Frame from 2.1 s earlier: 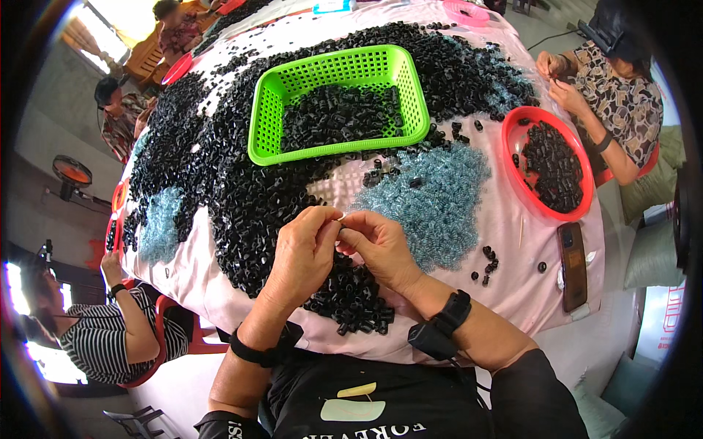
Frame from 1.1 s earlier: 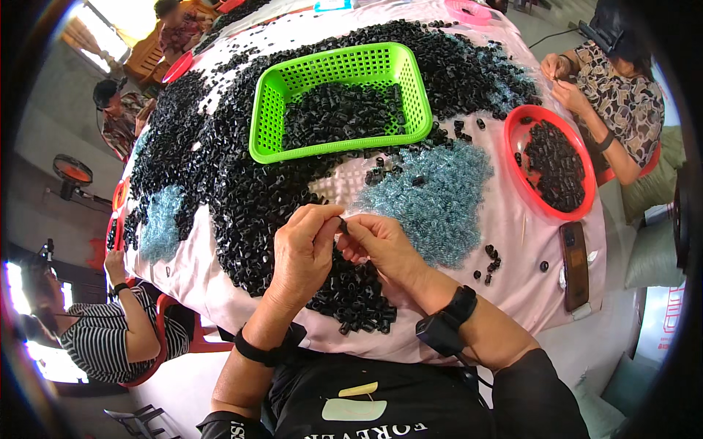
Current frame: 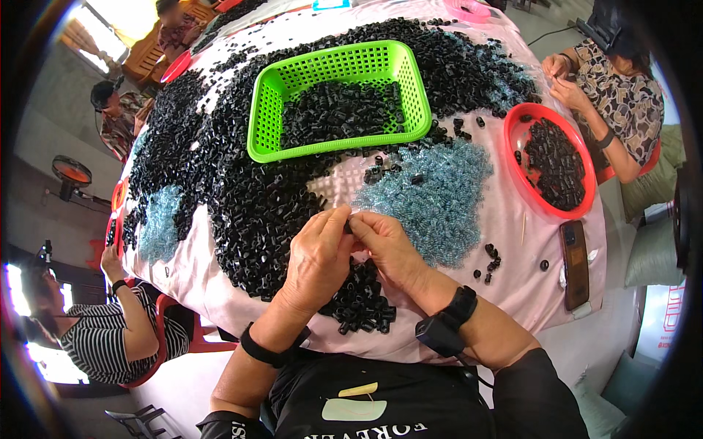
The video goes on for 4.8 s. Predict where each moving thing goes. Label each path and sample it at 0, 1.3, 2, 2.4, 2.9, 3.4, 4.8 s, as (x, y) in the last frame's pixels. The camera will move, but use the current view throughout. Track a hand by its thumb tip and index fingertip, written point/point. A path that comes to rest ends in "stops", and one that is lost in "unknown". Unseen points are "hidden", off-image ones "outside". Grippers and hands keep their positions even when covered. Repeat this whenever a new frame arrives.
small black plastic part: hidden hidden hidden hidden (336, 231) (358, 213) (358, 220)
left hand: (346, 233)/(348, 207) (351, 237)/(350, 221) (330, 237)/(333, 226) (326, 251)/(330, 241) (327, 235)/(328, 225) (326, 235)/(328, 230) (330, 248)/(331, 241)
right hand: (351, 219)/(338, 233) (370, 202)/(361, 212) (369, 202)/(354, 206) (354, 214)/(340, 209) (342, 230)/(335, 222) (358, 212)/(352, 206) (356, 220)/(350, 212)

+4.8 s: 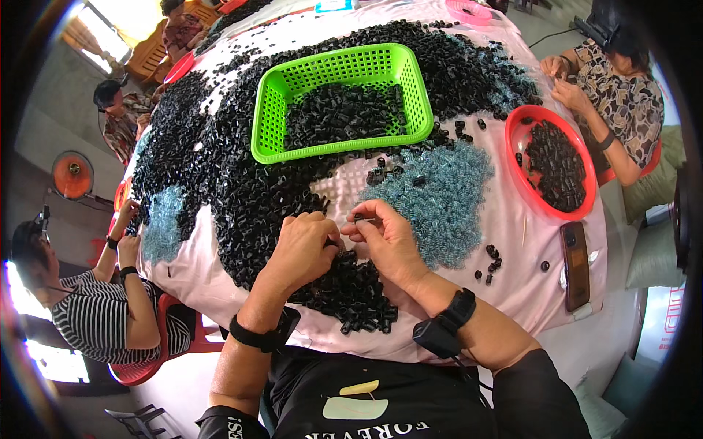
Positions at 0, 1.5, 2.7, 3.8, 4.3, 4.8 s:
left hand: (333, 248)/(333, 241) (340, 239)/(339, 233) (341, 219)/(347, 215) (348, 257)/(345, 253) (337, 241)/(337, 241) (340, 262)/(336, 257)

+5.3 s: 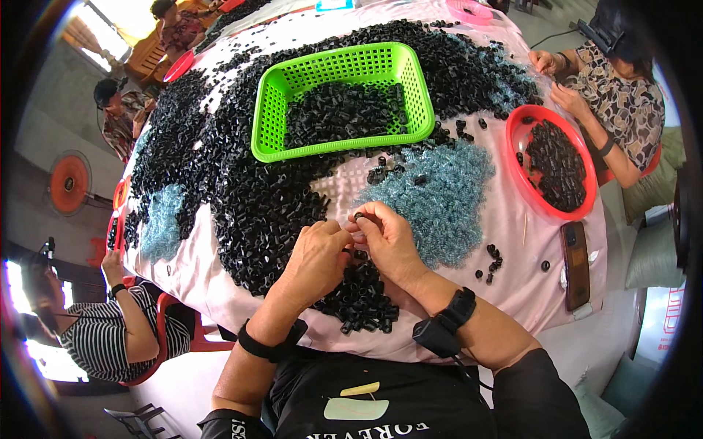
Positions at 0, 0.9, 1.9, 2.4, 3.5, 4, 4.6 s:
small black plastic part: (358, 216) (349, 220) (352, 218) (349, 219) (347, 223) stops
left hand: (345, 256)/(349, 245) (341, 217)/(344, 212) (346, 216)/(350, 208) (342, 217)/(344, 210) (346, 235)/(346, 212) (347, 235)/(343, 217) (352, 237)/(343, 222)
right hand: (358, 219)/(352, 219) (349, 224)/(344, 222) (353, 222)/(344, 223) (351, 220)/(342, 222) (348, 222)/(340, 228) (349, 225)/(343, 230) (354, 221)/(348, 223)

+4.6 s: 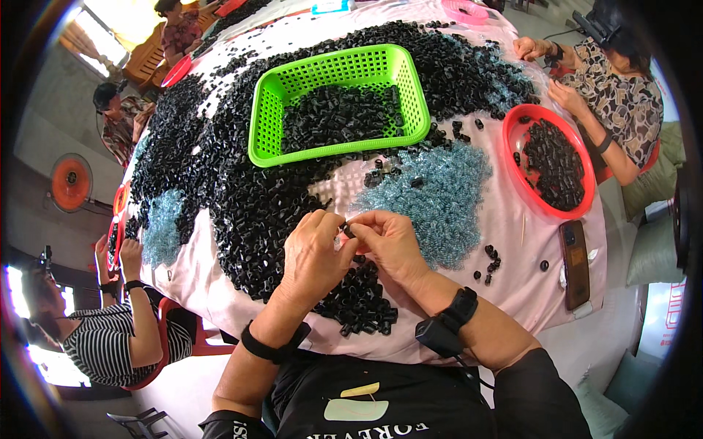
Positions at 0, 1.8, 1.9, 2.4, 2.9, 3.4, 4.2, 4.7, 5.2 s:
small black plastic part: hidden hidden hidden hidden (383, 197) (361, 211) (349, 227) stops
left hand: (350, 240)/(341, 226) (349, 254)/(357, 240) (351, 253)/(356, 241) (345, 240)/(344, 226) (341, 223)/(344, 215) (339, 221)/(338, 214) (337, 227)/(341, 222) (340, 227)/(350, 221) (339, 228)/(344, 220)
right hand: (352, 224)/(346, 227) (365, 215)/(351, 219) (364, 214)/(351, 219) (355, 218)/(350, 220) (375, 199)/(372, 195) (358, 219)/(356, 209) (347, 233)/(346, 227) stops

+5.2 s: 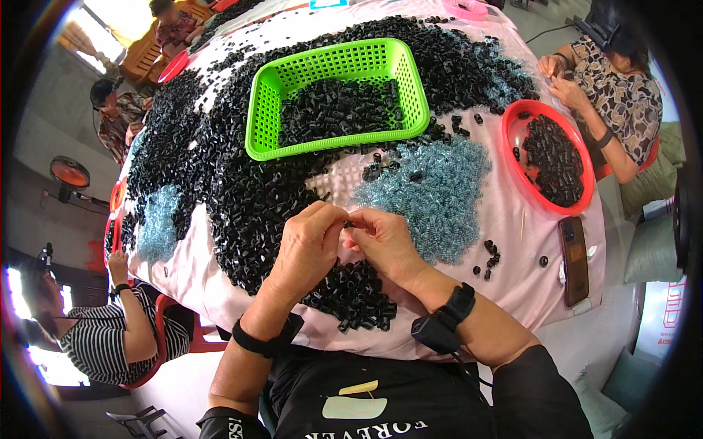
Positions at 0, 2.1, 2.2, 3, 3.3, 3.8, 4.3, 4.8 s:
small black plastic part: (348, 224) (354, 212) (354, 211) (355, 211) (351, 216) stops
left hand: (337, 222)/(342, 214) (342, 252)/(341, 247) (340, 248)/(340, 242) (333, 229)/(336, 218) (337, 216)/(337, 207) (337, 215)/(341, 207) (345, 226)/(345, 206) (348, 233)/(347, 206)

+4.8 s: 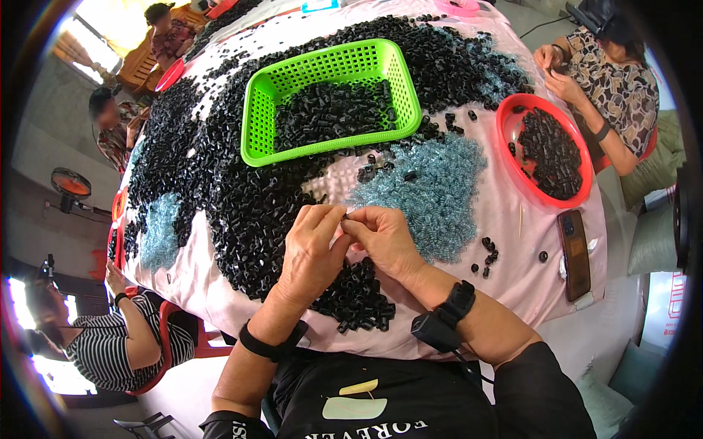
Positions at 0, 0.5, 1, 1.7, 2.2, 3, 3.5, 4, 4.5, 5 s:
left hand: (344, 235)/(343, 209) (342, 231)/(337, 209) (344, 233)/(340, 211) (341, 231)/(338, 215) (307, 184)/(309, 165) (338, 232)/(337, 219) (325, 253)/(326, 249) (327, 257)/(327, 246) (317, 239)/(323, 226) (321, 242)/(332, 230)
right hand: (343, 221)/(340, 226) (346, 216)/(337, 230) (344, 217)/(339, 235) (347, 215)/(339, 232) (354, 207)/(343, 214) (340, 229)/(333, 221) (350, 219)/(341, 217) stops

